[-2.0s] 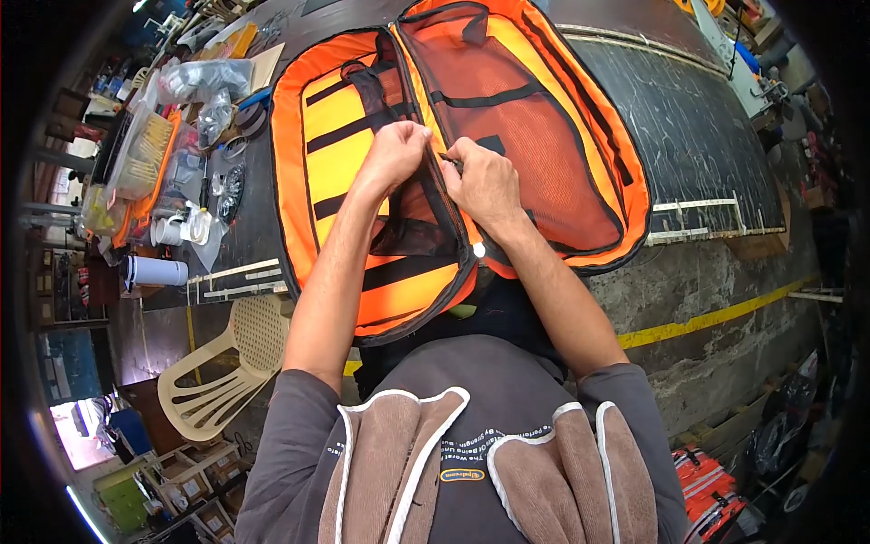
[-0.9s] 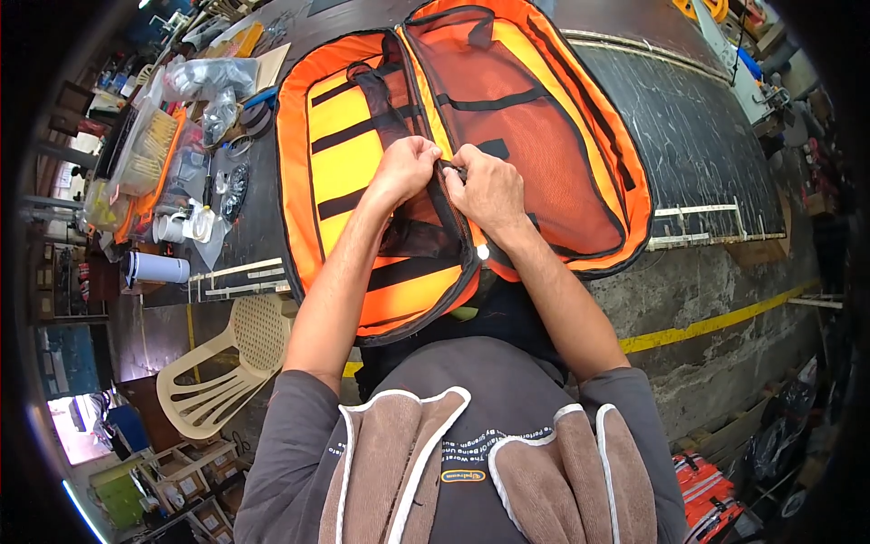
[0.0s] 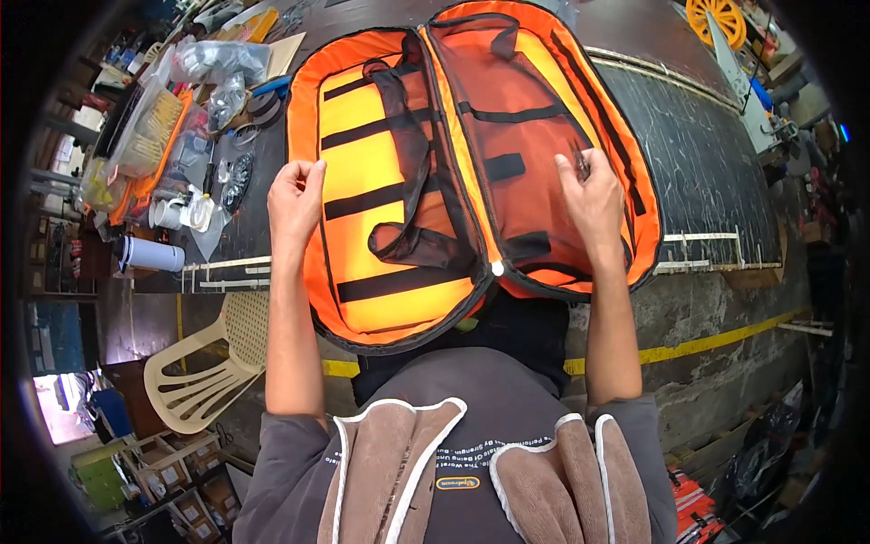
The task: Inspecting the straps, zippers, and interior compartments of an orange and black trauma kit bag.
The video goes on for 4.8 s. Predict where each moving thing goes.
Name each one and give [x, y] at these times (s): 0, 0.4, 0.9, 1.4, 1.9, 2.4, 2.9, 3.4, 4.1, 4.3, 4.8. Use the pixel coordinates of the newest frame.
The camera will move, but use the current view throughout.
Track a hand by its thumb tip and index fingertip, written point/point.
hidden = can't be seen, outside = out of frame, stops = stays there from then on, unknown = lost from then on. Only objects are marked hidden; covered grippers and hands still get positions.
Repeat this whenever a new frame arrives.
orange and black trauma kit bag: [465, 166] [473, 164] [483, 166] [480, 165] [474, 163] stops
small black thread snips: [580, 163] [482, 97] [495, 98] [491, 98] [486, 102] [471, 86] [449, 75] [474, 85] [472, 95] [468, 95] [465, 96]
left hand: [325, 157]/[323, 174] [438, 102]/[437, 96] [467, 99]/[463, 93] [446, 86]/[444, 89] [450, 73]/[445, 75] [437, 76]/[437, 83] [438, 78]/[440, 84] [448, 92]/[444, 91] [451, 96]/[446, 97] stops
right hand: [554, 158]/[573, 168] [464, 96]/[473, 101] [476, 104]/[474, 107] [469, 103]/[469, 107] [466, 106]/[468, 110] [462, 87]/[476, 80] [450, 71]/[453, 69] [462, 87]/[472, 91] [471, 98]/[473, 88] [468, 100]/[471, 91] [469, 99]/[472, 96]

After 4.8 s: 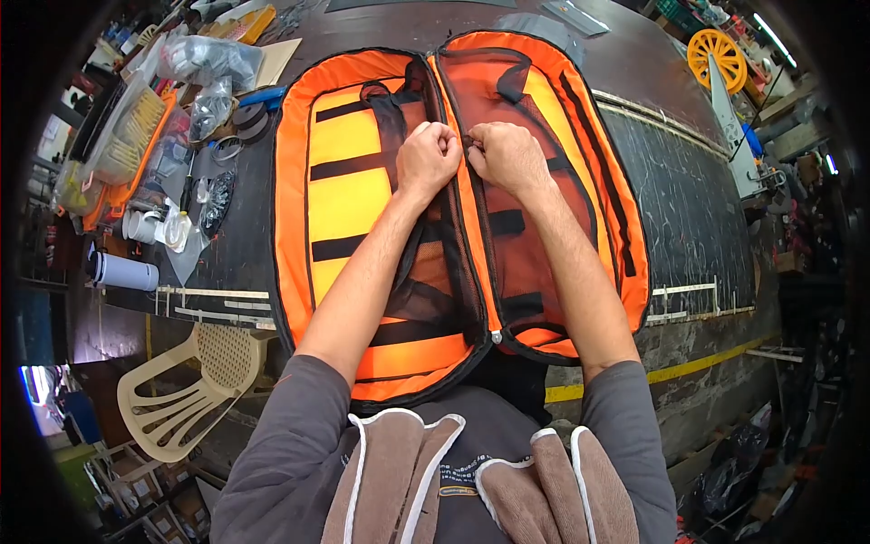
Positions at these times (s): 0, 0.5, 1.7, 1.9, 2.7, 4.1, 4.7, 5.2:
orange and black trauma kit bag: [469, 204] [469, 204] [458, 197] [464, 202] [453, 212] [448, 219] [462, 188] [495, 173]
small black thread snips: [472, 140] [469, 142] [657, 282] [654, 295] [655, 295] [646, 222] [576, 329] [621, 285]
left hand: [453, 136]/[447, 137] [455, 138]/[449, 138] [386, 114]/[379, 97] [405, 175]/[405, 144] [257, 306]/[241, 276] [282, 313]/[282, 308] [225, 48]/[213, 29] [454, 346]/[463, 307]
right hand: [476, 145]/[479, 141] [472, 147]/[476, 143] [640, 271]/[659, 264] [643, 286]/[649, 283] [646, 283]/[650, 278] [624, 217]/[636, 215] [569, 315]/[566, 319] [605, 274]/[615, 276]

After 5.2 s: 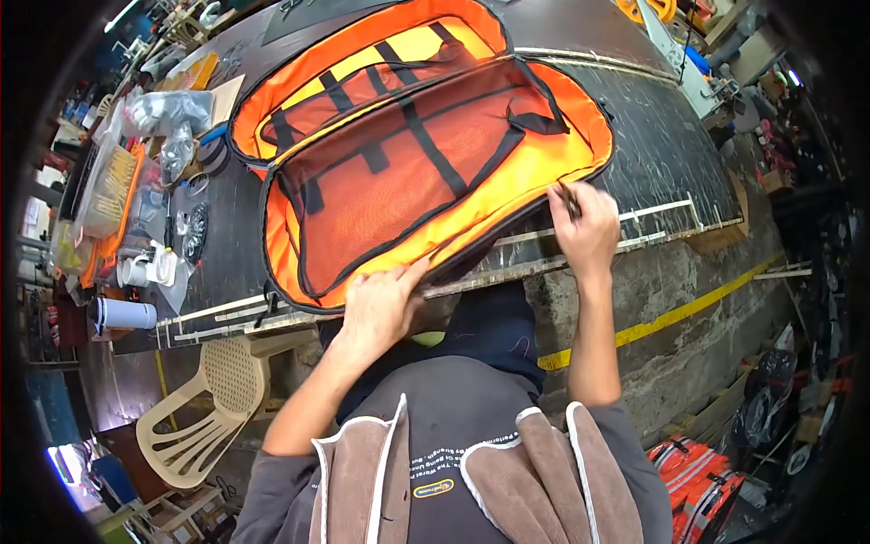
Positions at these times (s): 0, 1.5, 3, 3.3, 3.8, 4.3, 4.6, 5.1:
orange and black trauma kit bag: [415, 129] [389, 189] [356, 202] [371, 192] [357, 179] [378, 168] [392, 173] [386, 181]
small black thread snips: [570, 203] [653, 145] [641, 176] [631, 176] [660, 190] [627, 229] [622, 239] [612, 253]
left hand: [419, 298]/[419, 258] [158, 203]/[155, 185] [191, 219]/[188, 203] [225, 233]/[223, 213] [250, 340]/[252, 334] [255, 324]/[246, 315] [296, 267]/[287, 253] [376, 187]/[374, 182]
right hand: [550, 195]/[561, 195] [661, 117]/[666, 148] [646, 149]/[637, 157] [623, 156]/[612, 158] [656, 190]/[656, 209] [609, 225]/[608, 232] [600, 235]/[610, 244] [597, 248]/[605, 254]

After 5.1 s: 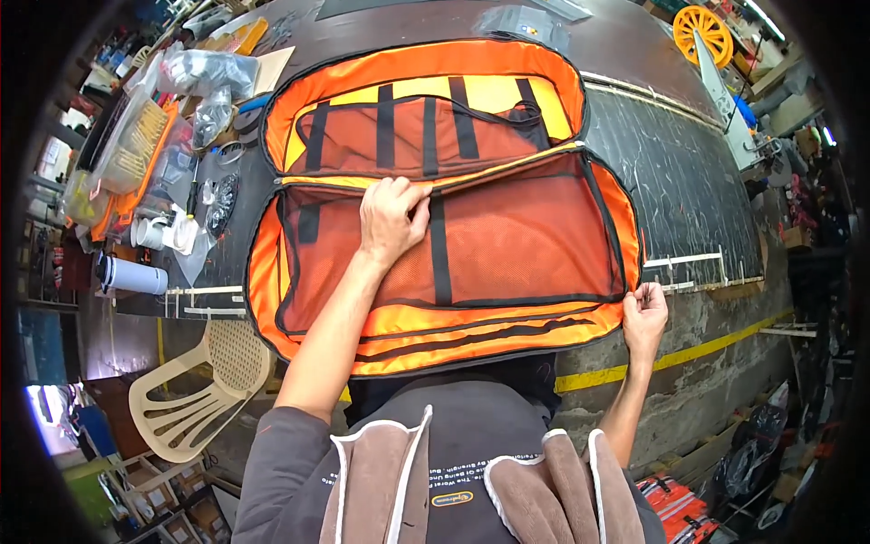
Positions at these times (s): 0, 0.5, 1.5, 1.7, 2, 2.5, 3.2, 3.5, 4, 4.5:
left hand: [423, 195]/[423, 191] [409, 163]/[430, 155] [429, 143]/[431, 139] [413, 114]/[411, 119] [434, 136]/[426, 140] [464, 146]/[463, 142] [459, 148]/[469, 146] [466, 142]/[467, 140] [462, 148]/[481, 144] [454, 145]/[470, 141]

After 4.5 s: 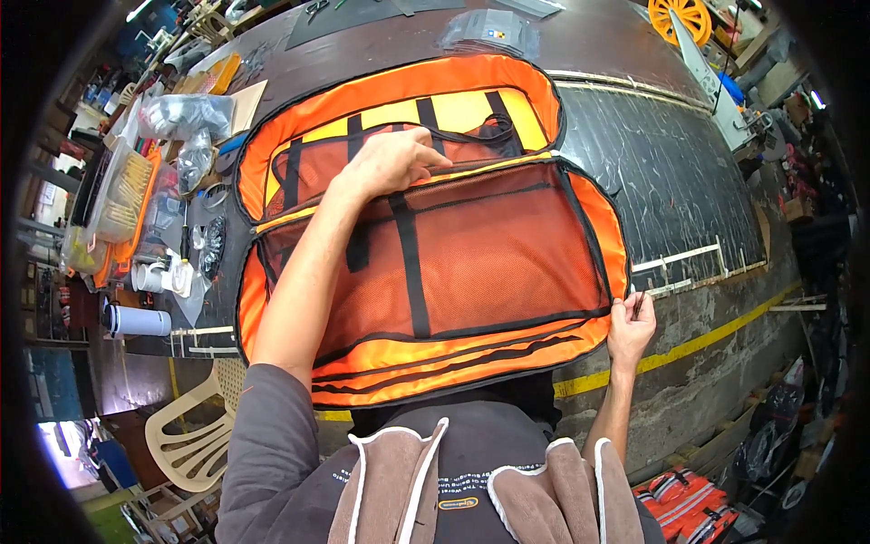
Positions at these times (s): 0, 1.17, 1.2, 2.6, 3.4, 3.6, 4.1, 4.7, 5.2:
orange and black trauma kit bag: [413, 204] [413, 208] [412, 209] [423, 217] [416, 226] [417, 231] stops
small black thread snips: hidden [445, 169] [443, 170] [479, 179] [584, 177] [578, 195] [577, 197] [579, 202] [554, 182]
left hand: [423, 171]/[439, 165] [419, 163]/[417, 161] [418, 163]/[416, 161] [479, 374]/[466, 359] [556, 205]/[554, 199] [558, 196]/[559, 191] [551, 212]/[556, 208] [528, 179]/[528, 180] [531, 225]/[533, 221]

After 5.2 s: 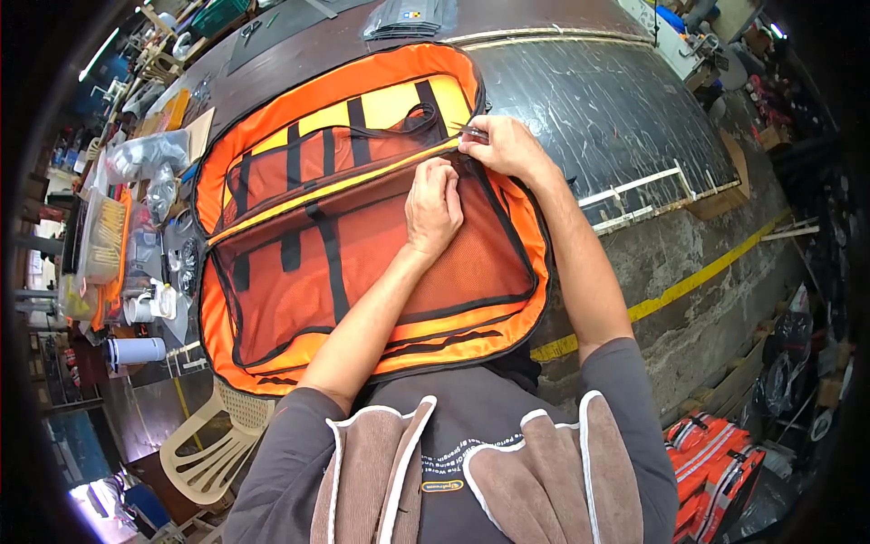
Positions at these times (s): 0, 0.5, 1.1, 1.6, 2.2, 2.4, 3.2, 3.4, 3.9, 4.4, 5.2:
orange and black trauma kit bag: [351, 211] [348, 212] [348, 212] [346, 217] [351, 221] [353, 223] [351, 214] [342, 213] [333, 215] [301, 239] [353, 219]
small black thread snips: [472, 133] [475, 148] [465, 145] [462, 147] [465, 160] [500, 136] [503, 142] [507, 147] [508, 140] [532, 135] [534, 127]
left hand: [453, 178]/[452, 174] [452, 174]/[451, 171] [455, 168]/[453, 166] [442, 168]/[445, 169] [385, 308]/[395, 278] [289, 223]/[297, 207] [257, 102]/[255, 92] [288, 151]/[248, 103] [221, 256]/[218, 251] [133, 179]/[130, 170] [260, 398]/[281, 383]
right hand: [466, 145]/[471, 134] [482, 154]/[483, 138] [475, 151]/[464, 141] [474, 150]/[468, 134] [477, 158]/[470, 151] [481, 140]/[485, 136] [493, 140]/[503, 142] [491, 145]/[499, 149] [502, 136]/[502, 137] [519, 133]/[518, 138] [523, 133]/[521, 132]

